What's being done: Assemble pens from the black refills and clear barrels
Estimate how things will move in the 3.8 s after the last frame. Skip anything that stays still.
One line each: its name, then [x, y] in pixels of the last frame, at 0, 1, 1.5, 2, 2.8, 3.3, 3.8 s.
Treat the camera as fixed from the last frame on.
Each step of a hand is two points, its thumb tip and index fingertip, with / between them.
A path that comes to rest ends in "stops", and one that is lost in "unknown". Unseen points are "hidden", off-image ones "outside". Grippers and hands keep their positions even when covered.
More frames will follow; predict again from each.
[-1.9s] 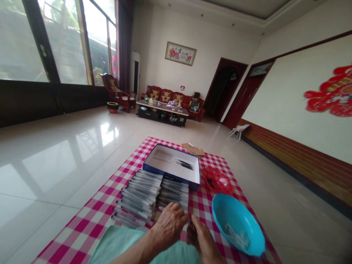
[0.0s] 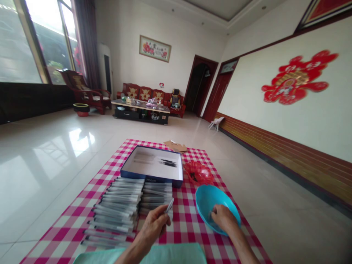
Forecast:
clear pen barrel with black refill: [168, 208] [175, 218] [174, 219] [173, 220] [173, 223] [171, 223] [170, 225]
translucent pen cap: hidden [184, 207] [182, 210] [182, 211] [180, 215] [179, 218] [178, 221]
left hand: [172, 214]/[175, 210] [174, 222]/[180, 217] [174, 224]/[180, 219] [174, 225]/[180, 223] [171, 225]/[175, 235] [167, 227]/[172, 229] [165, 229]/[170, 225]
right hand: [213, 211]/[213, 215] [184, 208]/[183, 203] [183, 211]/[182, 205] [183, 212]/[181, 208] [181, 216]/[176, 213] [179, 219]/[175, 213] [182, 224]/[180, 215]

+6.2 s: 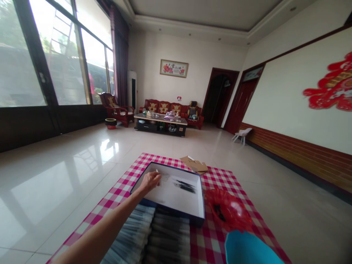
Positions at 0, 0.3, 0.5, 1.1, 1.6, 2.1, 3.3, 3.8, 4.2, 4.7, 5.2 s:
clear pen barrel: [157, 172] [159, 180] [161, 179] [155, 188] [170, 229] outside outside outside outside outside outside
black pen refill: hidden hidden hidden hidden [201, 216] outside hidden hidden hidden hidden hidden
small black pen end plug: hidden hidden hidden hidden hidden hidden hidden hidden hidden [213, 218] outside
left hand: [160, 176]/[161, 179] [155, 186]/[160, 180] [156, 186]/[161, 181] [157, 191]/[159, 191] [171, 232]/[178, 224] outside outside outside unknown

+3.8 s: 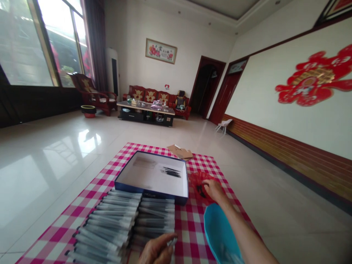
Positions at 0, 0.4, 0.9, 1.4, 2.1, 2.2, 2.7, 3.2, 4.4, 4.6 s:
clear pen barrel: [171, 243] [168, 240] [166, 237] [163, 258] outside outside outside outside stops
small black pen end plug: hidden hidden [195, 196] [173, 247] outside outside outside outside stops
right hand: [203, 184]/[202, 183] [199, 185]/[200, 183] [194, 198]/[192, 195] [174, 253]/[176, 243] outside/[172, 263] outside/[171, 263] outside [170, 261]/outside [173, 263]/outside outside

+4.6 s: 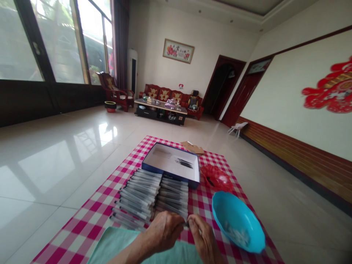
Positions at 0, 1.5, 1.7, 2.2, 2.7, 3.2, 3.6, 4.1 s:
clear pen barrel: [184, 224] [180, 200] [184, 206] [187, 212] [190, 216] [188, 219] [187, 223] [185, 222]
translucent pen cap: hidden hidden hidden hidden [202, 210] [196, 214] [192, 223] [190, 222]
left hand: [181, 225]/[180, 233] [183, 201]/[185, 206] [186, 207]/[187, 217] [187, 214]/[187, 227] [192, 220]/[197, 213] [191, 222]/[196, 222] [186, 225]/[179, 238] [179, 227]/[181, 232]

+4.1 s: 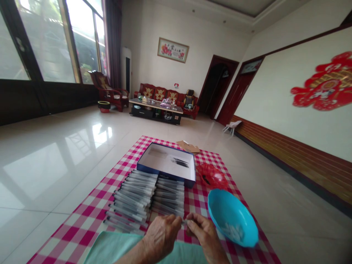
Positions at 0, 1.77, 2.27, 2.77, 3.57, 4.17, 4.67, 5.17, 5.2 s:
clear pen barrel: hidden hidden hidden [162, 147] [158, 157] [159, 152] [160, 151] [180, 189] [180, 192]
black pen refill: hidden hidden hidden hidden hidden [176, 165] [185, 153] [200, 182] [200, 184]
left hand: [175, 227]/[177, 232] [163, 159]/[162, 160] [161, 157]/[160, 154] [164, 151]/[164, 149] [159, 157]/[159, 157] [158, 158]/[160, 157] [161, 160]/[162, 148] [180, 194]/[184, 187] [180, 195]/[185, 189]

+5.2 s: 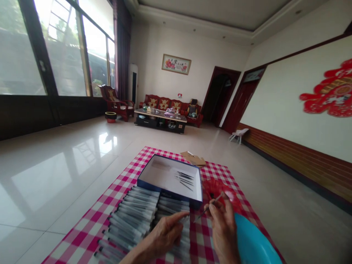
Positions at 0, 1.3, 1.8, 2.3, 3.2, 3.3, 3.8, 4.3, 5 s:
clear pen barrel: [184, 218] [190, 234] [191, 237] [191, 240] [190, 263] outside [191, 249] [191, 240] [193, 240]
small black pen end plug: hidden hidden hidden [214, 197] [196, 245] [196, 242] [197, 239] [196, 238] [198, 241]
left hand: [184, 224]/[189, 214] [193, 239]/[197, 237] unknown
right hand: [213, 203]/[221, 192] [220, 194]/[216, 193] [211, 191]/[213, 192] [217, 195]/[213, 196] [199, 240]/[196, 237] [198, 239]/[195, 232] [199, 239]/[197, 231] [200, 239]/[198, 233] [202, 242]/[201, 234]

